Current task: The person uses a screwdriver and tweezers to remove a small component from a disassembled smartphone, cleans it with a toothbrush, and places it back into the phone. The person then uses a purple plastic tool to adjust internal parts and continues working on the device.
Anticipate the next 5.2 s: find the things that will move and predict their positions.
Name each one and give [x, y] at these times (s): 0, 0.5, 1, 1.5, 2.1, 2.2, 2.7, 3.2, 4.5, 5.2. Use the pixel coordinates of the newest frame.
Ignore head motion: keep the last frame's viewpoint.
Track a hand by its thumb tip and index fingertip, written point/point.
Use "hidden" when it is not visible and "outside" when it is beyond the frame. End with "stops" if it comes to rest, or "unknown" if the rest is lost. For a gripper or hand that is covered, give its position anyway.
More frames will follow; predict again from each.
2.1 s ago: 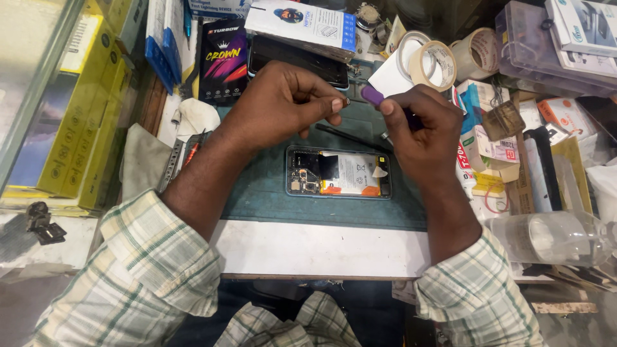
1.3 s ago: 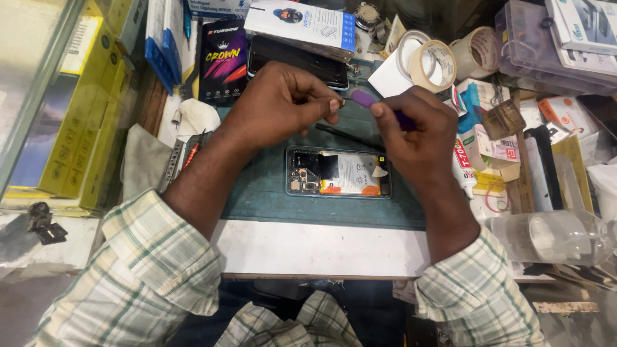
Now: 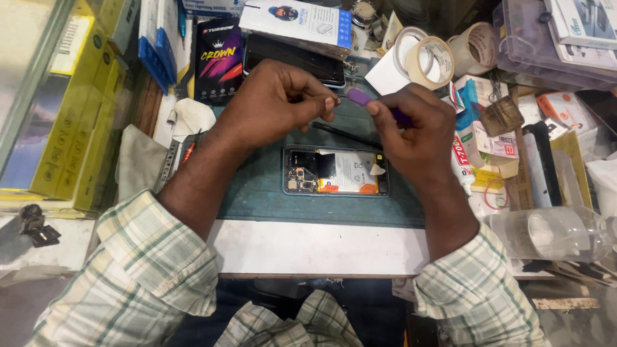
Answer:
purple toothbrush: [398, 115] [405, 109] [388, 116] [386, 122] hidden hidden hidden [379, 118] stops
tiny dark phone component: [337, 100] [336, 100] [337, 97] [340, 112] [341, 124] [339, 125] [340, 125] [329, 148] [296, 177] hidden
left hand: [330, 105]/[332, 107] [328, 104]/[331, 104] [328, 100]/[332, 97] [334, 113]/[341, 109] [340, 126]/[348, 119] [336, 127]/[342, 119] [333, 126]/[332, 118] [316, 137]/[315, 122] [284, 150]/[279, 139] [285, 154]/[281, 136]
right hand: [370, 102]/[377, 108] [381, 96]/[387, 100] [370, 117]/[365, 106] [347, 133]/[350, 108] [349, 131]/[351, 119] [347, 134]/[347, 121] [344, 131]/[352, 117] [333, 153]/[338, 146] [300, 185]/[302, 177] [303, 191]/[299, 183]

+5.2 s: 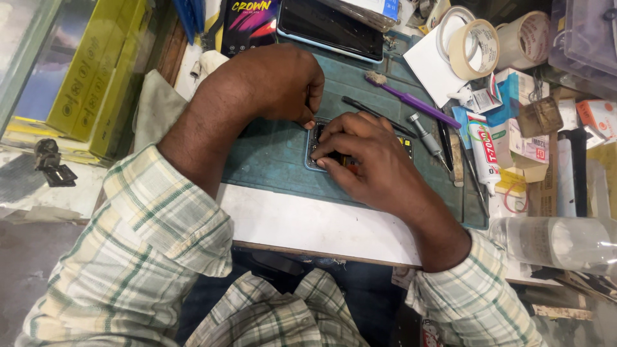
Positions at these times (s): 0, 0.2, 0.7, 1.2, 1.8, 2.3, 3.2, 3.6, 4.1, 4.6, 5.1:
left hand: [306, 126]/[305, 107] [307, 127]/[306, 107] [306, 128]/[305, 109] [307, 127]/[306, 110] [306, 132]/[303, 111] [308, 153]/[302, 113] stops
right hand: [322, 167]/[319, 158] [325, 163]/[320, 155] [323, 168]/[314, 157] [324, 169]/[320, 155] [327, 167]/[325, 152] [333, 157]/[337, 148] [334, 157]/[335, 150] [326, 174]/[323, 158] [325, 170]/[319, 158] [336, 165]/[330, 154] [334, 169]/[335, 147]

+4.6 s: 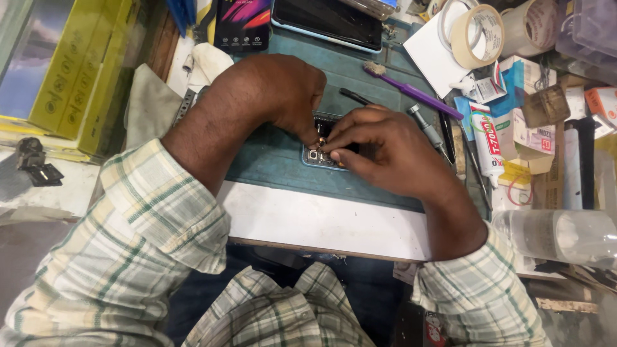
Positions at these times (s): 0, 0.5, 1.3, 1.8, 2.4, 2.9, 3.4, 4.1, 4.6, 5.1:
opened blue smartphone with exposed battery: [351, 147] [351, 143] [378, 135] [376, 124] [388, 125] [399, 128] [400, 129] [388, 127] [382, 125] [383, 124]
left hand: [306, 151]/[301, 109] [305, 149]/[305, 107] [348, 76]/[325, 104] [343, 114]/[339, 89] [376, 61]/[379, 55] [386, 92]/[410, 57] [391, 94]/[411, 59] [374, 76]/[387, 57] [376, 82]/[379, 78] [370, 83]/[375, 80]
right hand: [334, 159]/[328, 147] [333, 163]/[333, 140] [351, 154]/[372, 86] [345, 149]/[368, 87] [402, 77]/[412, 51] [405, 79]/[418, 59] [405, 77]/[418, 64] [422, 76]/[409, 49] [393, 86]/[396, 48] [388, 89]/[399, 45]

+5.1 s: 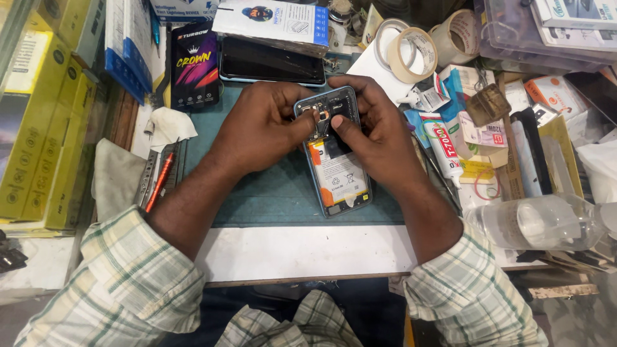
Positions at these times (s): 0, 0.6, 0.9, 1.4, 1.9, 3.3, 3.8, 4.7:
opened blue smartphone with exposed battery: [335, 151] [335, 153] [336, 152] [318, 156] [302, 170] [306, 172] [308, 171] [320, 168]
purple toothbrush: [363, 122] [363, 122] [363, 122] [363, 122] [363, 122] [324, 129] [331, 121] [333, 137]
left hand: [315, 117]/[321, 113] [320, 122]/[324, 115] [314, 108]/[321, 114] [289, 110]/[292, 123] [263, 140]/[243, 146] [252, 164]/[277, 120] [259, 177]/[279, 118] [266, 181]/[290, 123]
right hand: [331, 120]/[333, 81] [337, 110]/[332, 81] [347, 102]/[332, 81] [348, 114]/[342, 88] [368, 125]/[371, 118] [334, 131]/[319, 113] [341, 121]/[330, 110] [334, 140]/[323, 127]

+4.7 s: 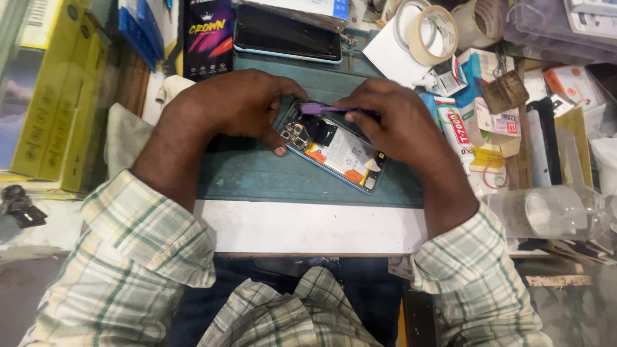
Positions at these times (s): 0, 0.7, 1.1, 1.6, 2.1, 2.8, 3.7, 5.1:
purple toothbrush: [357, 111] [361, 101] [342, 114] [350, 105] [354, 102] [360, 107] [388, 123] [402, 122]
left hand: [278, 155]/[305, 98] [279, 153]/[302, 95] [273, 148]/[300, 95] [275, 150]/[300, 97] [275, 150]/[298, 96] [296, 129]/[296, 97] [290, 131]/[295, 99] [305, 171]/[334, 115]
right hand: [349, 118]/[339, 104] [350, 108]/[340, 94] [337, 123]/[326, 110] [343, 112]/[332, 102] [344, 111]/[336, 98] [353, 114]/[349, 102] [384, 134]/[379, 117] [375, 151]/[388, 129]

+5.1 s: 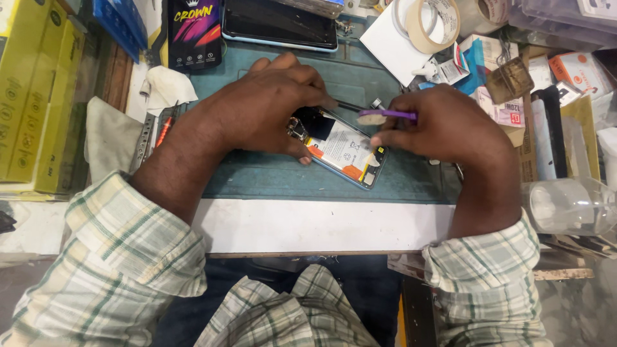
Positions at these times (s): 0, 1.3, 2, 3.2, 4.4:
opened blue smartphone with exposed battery: [333, 144] [320, 143] [296, 121] [299, 122] [299, 129]
purple toothbrush: [403, 116] [383, 118] [379, 114] [377, 103] [382, 90]
left hand: [301, 169]/[331, 109] [281, 169]/[298, 107] [273, 155]/[277, 92] [275, 157]/[280, 94] [277, 158]/[287, 98]
right hand: [375, 147]/[388, 122] [357, 154]/[365, 116] [361, 122]/[370, 112] [354, 104]/[371, 100] [421, 117]/[426, 118]

